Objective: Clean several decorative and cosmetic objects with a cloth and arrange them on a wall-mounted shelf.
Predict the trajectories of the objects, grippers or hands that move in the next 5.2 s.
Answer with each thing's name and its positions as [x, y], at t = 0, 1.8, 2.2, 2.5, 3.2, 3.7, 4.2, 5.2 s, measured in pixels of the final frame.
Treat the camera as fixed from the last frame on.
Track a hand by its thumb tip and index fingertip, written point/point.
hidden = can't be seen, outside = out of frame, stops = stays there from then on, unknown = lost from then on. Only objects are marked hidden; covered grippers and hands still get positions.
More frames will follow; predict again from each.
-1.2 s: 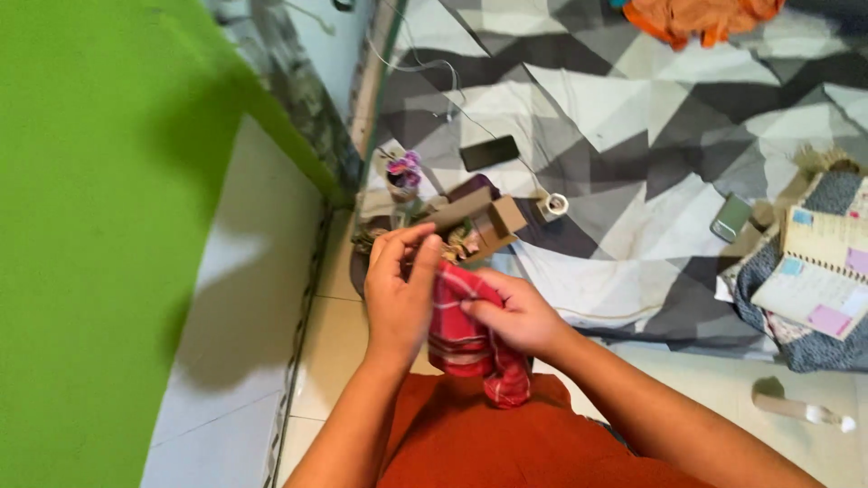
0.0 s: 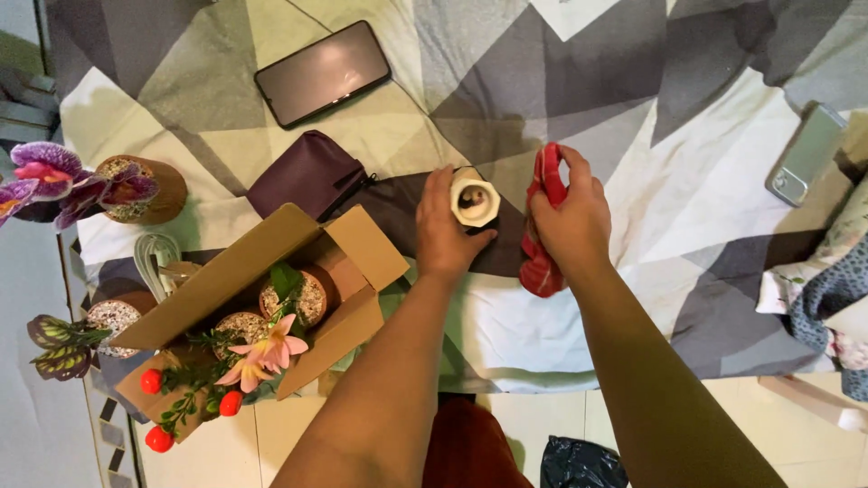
small tan cardboard box: [464, 179] outside hidden hidden hidden hidden hidden hidden
left hand: [493, 236]/[451, 167] outside unknown

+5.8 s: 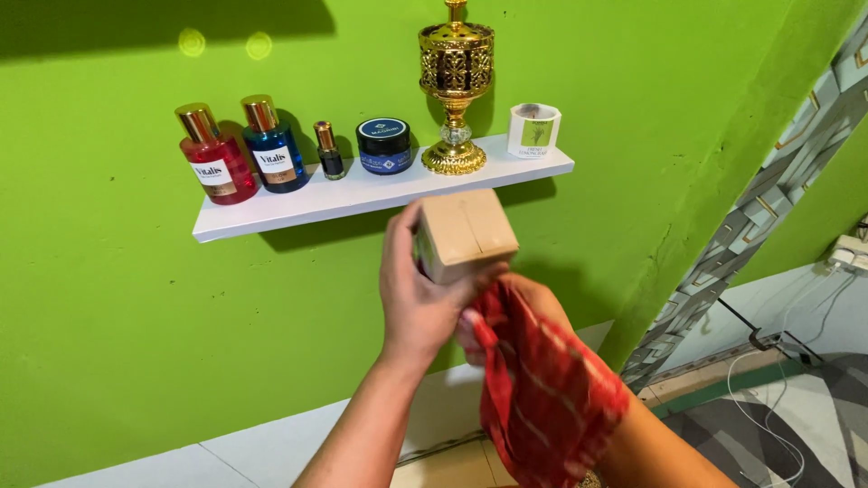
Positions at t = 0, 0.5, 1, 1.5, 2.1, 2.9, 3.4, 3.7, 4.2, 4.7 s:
red striped cloth: [542, 386] [474, 286] [490, 315] [503, 319] [482, 317] [518, 393] [654, 219] [632, 191] [634, 189] [723, 237]
white candle jar with green label: [533, 130] [533, 130] [533, 130] [533, 130] [533, 130] [533, 130] [533, 130] [543, 138] [587, 132] [702, 159]
small tan cardboard box: [464, 236] [427, 275] [447, 284] [455, 281] [432, 279] [417, 267] [414, 288] [441, 292] [507, 268] [564, 128]
left hand: [502, 270]/[431, 202] [468, 291]/[418, 235] [471, 299]/[432, 243] [486, 314]/[426, 243] [455, 311]/[449, 262] [456, 288]/[403, 255] [438, 299]/[399, 261] [470, 303]/[423, 266] [526, 269]/[491, 243] [604, 132]/[538, 116]
right hand: [493, 280]/[467, 304] [465, 279]/[459, 251] [469, 252]/[462, 248] [508, 243]/[491, 257] [495, 286]/[484, 267] [500, 322]/[489, 338] [567, 160]/[607, 91] [547, 156]/[555, 104] [568, 145]/[559, 133] [669, 179]/[652, 164]

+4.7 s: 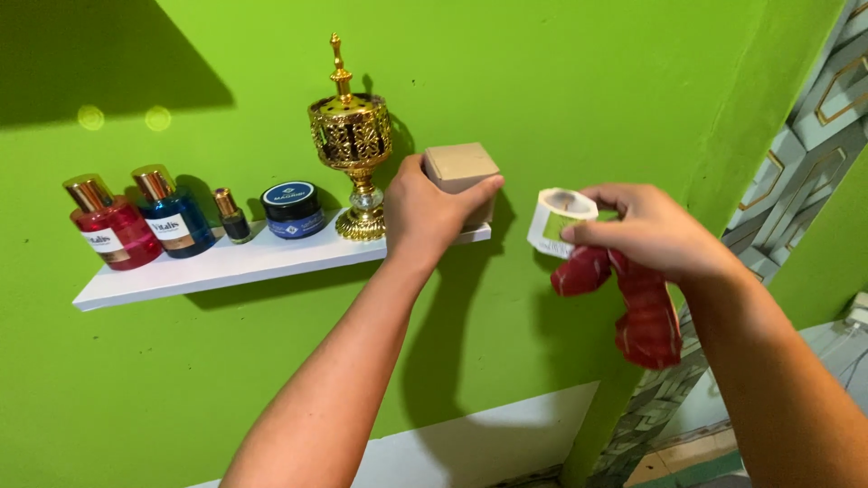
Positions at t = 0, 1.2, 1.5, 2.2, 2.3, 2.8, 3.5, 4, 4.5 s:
red striped cloth: [635, 298] [618, 369] [617, 388] [593, 312] [585, 309] [566, 326] [571, 328] [565, 381] [504, 378]
white candle jar with green label: [560, 222] [555, 295] [552, 312] [522, 259] [513, 256] [493, 273] [497, 279] [469, 319] [292, 376]
small tan cardboard box: [461, 179] [479, 166] [459, 181] stops
left hand: [497, 184]/[441, 166] [490, 170]/[469, 145] [452, 193]/[444, 160] [444, 197]/[423, 158] [439, 208]/[420, 173] [440, 217]/[442, 201] [439, 219]/[444, 204] [465, 342]/[422, 254] [351, 334]/[371, 297]
right hand: [572, 234]/[567, 214] [556, 309]/[542, 289] [553, 324]/[537, 301] [529, 276]/[514, 239] [524, 271]/[506, 235] [503, 286]/[483, 253] [503, 294]/[483, 254] [488, 326]/[479, 279] [500, 264]/[489, 262]

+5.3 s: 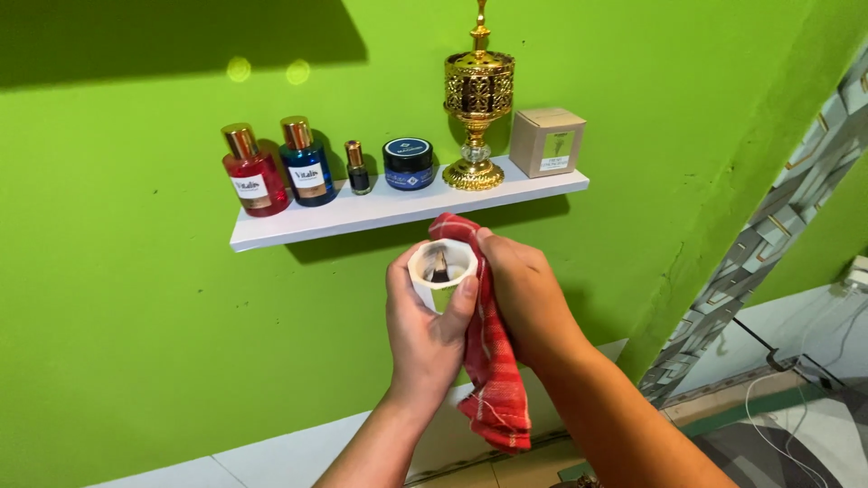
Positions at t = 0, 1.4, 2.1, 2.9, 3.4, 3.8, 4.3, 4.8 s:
red striped cloth: [490, 346] [505, 334] [500, 338] [495, 336] [466, 295] [469, 352] [558, 365] [561, 338]
white candle jar with green label: [442, 274] [454, 249] [458, 246] [461, 260] [447, 224] [463, 237] [468, 237] [494, 238]
left hand: [473, 283]/[435, 249] [449, 266]/[434, 229] [464, 261]/[441, 219] [482, 281]/[461, 233] [447, 224]/[456, 221] [489, 256]/[459, 214] [465, 246]/[453, 210] [471, 237]/[489, 201]
right hand: [489, 230]/[472, 259] [514, 230]/[489, 255] [534, 234]/[498, 245] [519, 228]/[495, 252] [511, 245]/[499, 217] [500, 255]/[467, 244] [523, 281]/[516, 308] [529, 268]/[503, 246]

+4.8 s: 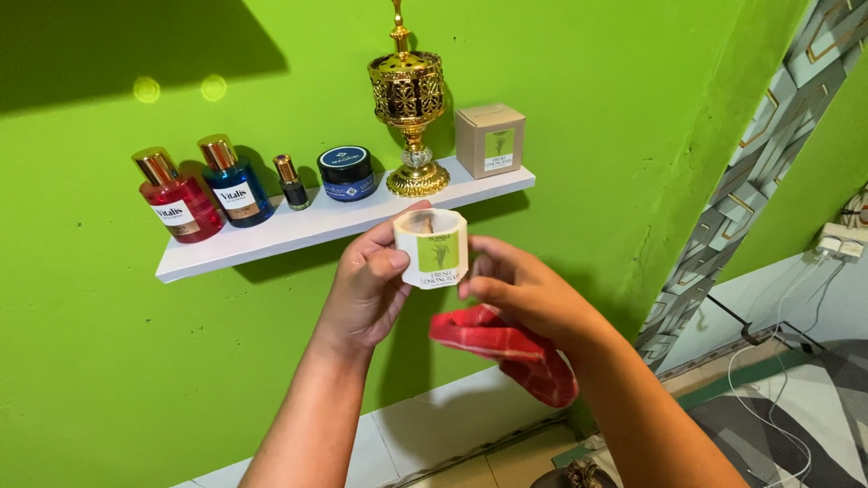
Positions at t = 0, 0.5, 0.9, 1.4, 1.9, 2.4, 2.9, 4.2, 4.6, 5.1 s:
red striped cloth: [509, 348] [514, 340] [525, 342] [550, 332] [529, 299] [517, 321] [486, 340] [485, 322] [492, 317] [498, 311]
white candle jar with green label: [431, 248] [464, 254] [481, 255] [576, 100] [574, 164] [527, 189] [517, 186] [503, 100] [510, 98] [510, 102]
left hand: [401, 251]/[429, 209] [443, 269]/[442, 236] [468, 277]/[463, 241] [542, 141]/[516, 109] [542, 199]/[516, 165] [499, 212]/[481, 179] [473, 235]/[445, 198] [499, 155]/[481, 139] [495, 149]/[471, 133] [492, 149]/[471, 139]
right hand: [468, 279]/[449, 253] [472, 285]/[469, 264] [489, 292]/[484, 265] [540, 286]/[524, 268] [578, 200]/[519, 207] [548, 215]/[514, 174] [527, 208]/[509, 163] [505, 116]/[488, 90] [513, 127]/[492, 102] [510, 131]/[489, 110]

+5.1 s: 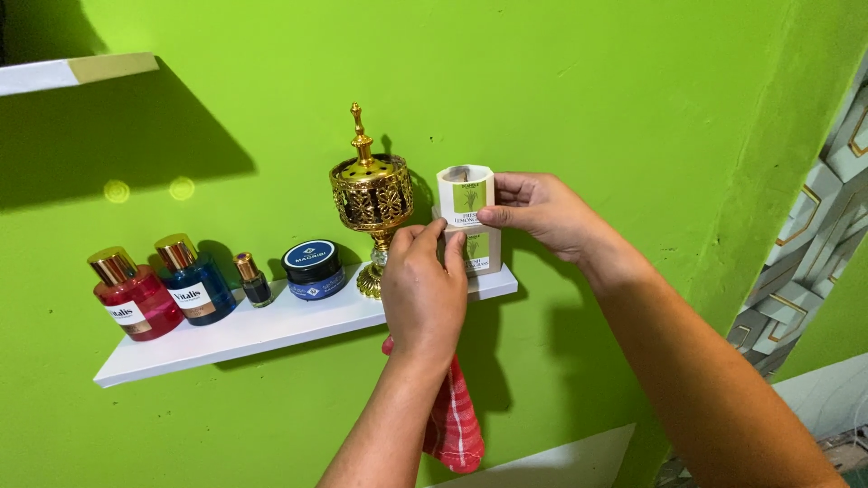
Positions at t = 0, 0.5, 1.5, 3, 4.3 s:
red striped cloth: [452, 413] [444, 408] outside outside outside
white candle jar with green label: [465, 197] [464, 192] [449, 184] hidden hidden
left hand: [457, 236]/[439, 223] [456, 236]/[440, 221] [422, 351]/[417, 330] outside outside
right hand: [483, 214]/[468, 189] [480, 207]/[464, 186] [428, 470]/[430, 408] outside outside

